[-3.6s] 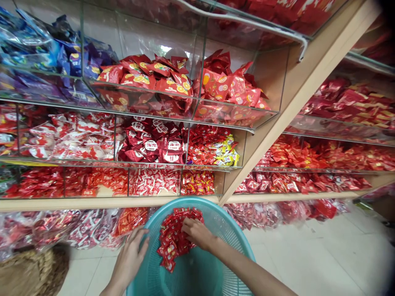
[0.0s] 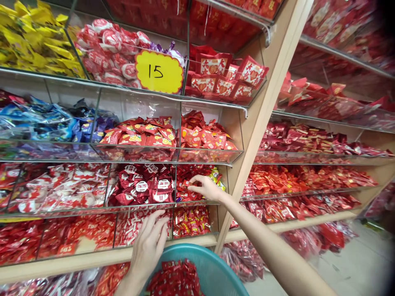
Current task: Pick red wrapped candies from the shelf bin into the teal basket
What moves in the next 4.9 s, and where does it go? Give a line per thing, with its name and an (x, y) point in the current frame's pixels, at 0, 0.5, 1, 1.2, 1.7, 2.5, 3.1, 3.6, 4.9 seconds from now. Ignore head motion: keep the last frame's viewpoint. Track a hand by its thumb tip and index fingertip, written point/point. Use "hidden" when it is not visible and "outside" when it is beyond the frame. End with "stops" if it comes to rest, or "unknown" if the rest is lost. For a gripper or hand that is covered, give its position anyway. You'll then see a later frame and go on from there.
small bunch of red wrapped candies: hidden hidden hidden hidden (183, 182) (204, 185) (189, 265) (216, 267) (197, 272)
left hand: (164, 228)/(169, 219) (170, 219)/(174, 205) (168, 220)/(173, 206) (167, 223)/(172, 209) (158, 238)/(160, 223) (154, 238)/(158, 225) (181, 284)/(187, 261) (191, 289)/(194, 282) outside
right hand: (188, 188)/(189, 186) (189, 193)/(190, 186) (186, 186)/(188, 183) (182, 188)/(185, 186) (180, 193)/(183, 185) (199, 195)/(201, 189) (188, 277)/(190, 265) (212, 275)/(215, 272) (193, 279)/(195, 282)

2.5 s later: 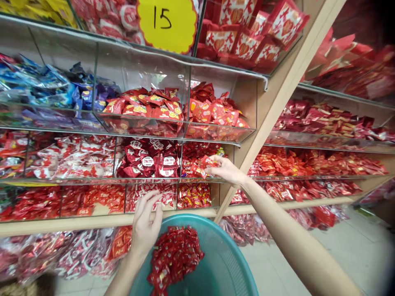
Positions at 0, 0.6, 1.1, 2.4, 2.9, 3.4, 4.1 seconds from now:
small bunch of red wrapped candies: (209, 163) (191, 230) (215, 233) (197, 236) (193, 232) (188, 240) hidden
left hand: (160, 207)/(163, 196) (184, 244)/(189, 227) (191, 248)/(194, 243) (168, 260)/(166, 258) (164, 271)/(166, 266) (162, 269)/(165, 254) (164, 273)/(164, 257)
right hand: (204, 172)/(206, 166) (190, 239)/(192, 230) (210, 238)/(213, 236) (193, 241)/(195, 243) (195, 239)/(192, 235) (189, 246)/(186, 242) (189, 231)/(185, 224)

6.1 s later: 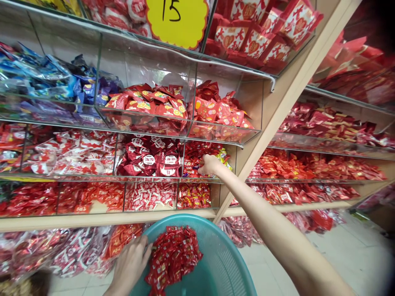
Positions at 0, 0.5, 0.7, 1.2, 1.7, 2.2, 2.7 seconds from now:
teal plastic basket: (191, 265) (190, 274) (191, 273) (186, 276) stops
left hand: (148, 243)/(148, 244) (149, 245)/(148, 246) (149, 244)/(148, 248) (148, 245)/(147, 248) (148, 245)/(147, 253) (147, 245)/(146, 254) (144, 248)/(143, 250)
right hand: (199, 173)/(202, 167) (204, 163)/(205, 160) (206, 171)/(203, 164) unknown

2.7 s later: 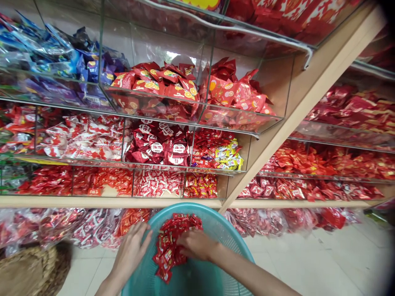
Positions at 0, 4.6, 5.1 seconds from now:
right hand: (181, 253)/(179, 249) (212, 156)/(215, 156) (212, 150)/(212, 148)

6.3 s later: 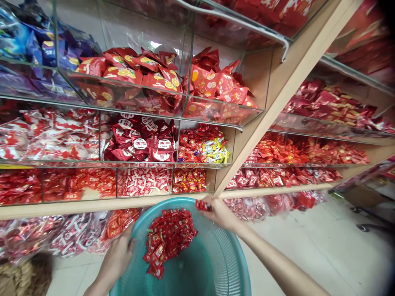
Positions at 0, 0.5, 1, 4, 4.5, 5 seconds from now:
teal plastic basket: (184, 258) (183, 261) (183, 261) hidden (183, 244) (183, 244)
red wrapped candy: (203, 206) (203, 239) hidden hidden hidden hidden
red wrapped candy: hidden hidden hidden hidden (213, 181) (210, 193)
right hand: (201, 211)/(203, 211) (206, 245)/(202, 241) unknown

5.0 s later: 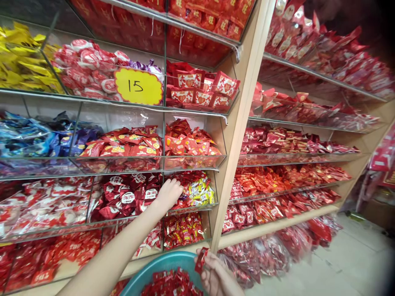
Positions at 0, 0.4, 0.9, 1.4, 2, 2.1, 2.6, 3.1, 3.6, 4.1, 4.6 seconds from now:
red wrapped candy: (200, 244) (200, 257) (197, 253) (196, 274) (199, 292) (197, 291) hidden hidden hidden hidden hidden
left hand: (177, 190)/(179, 192) (179, 186)/(180, 189) (193, 250)/(197, 254) (191, 273)/(195, 274) (174, 274)/(177, 273) (174, 274)/(176, 273) (173, 275)/(175, 273) (155, 270)/(157, 269) (155, 271)/(157, 271) unknown

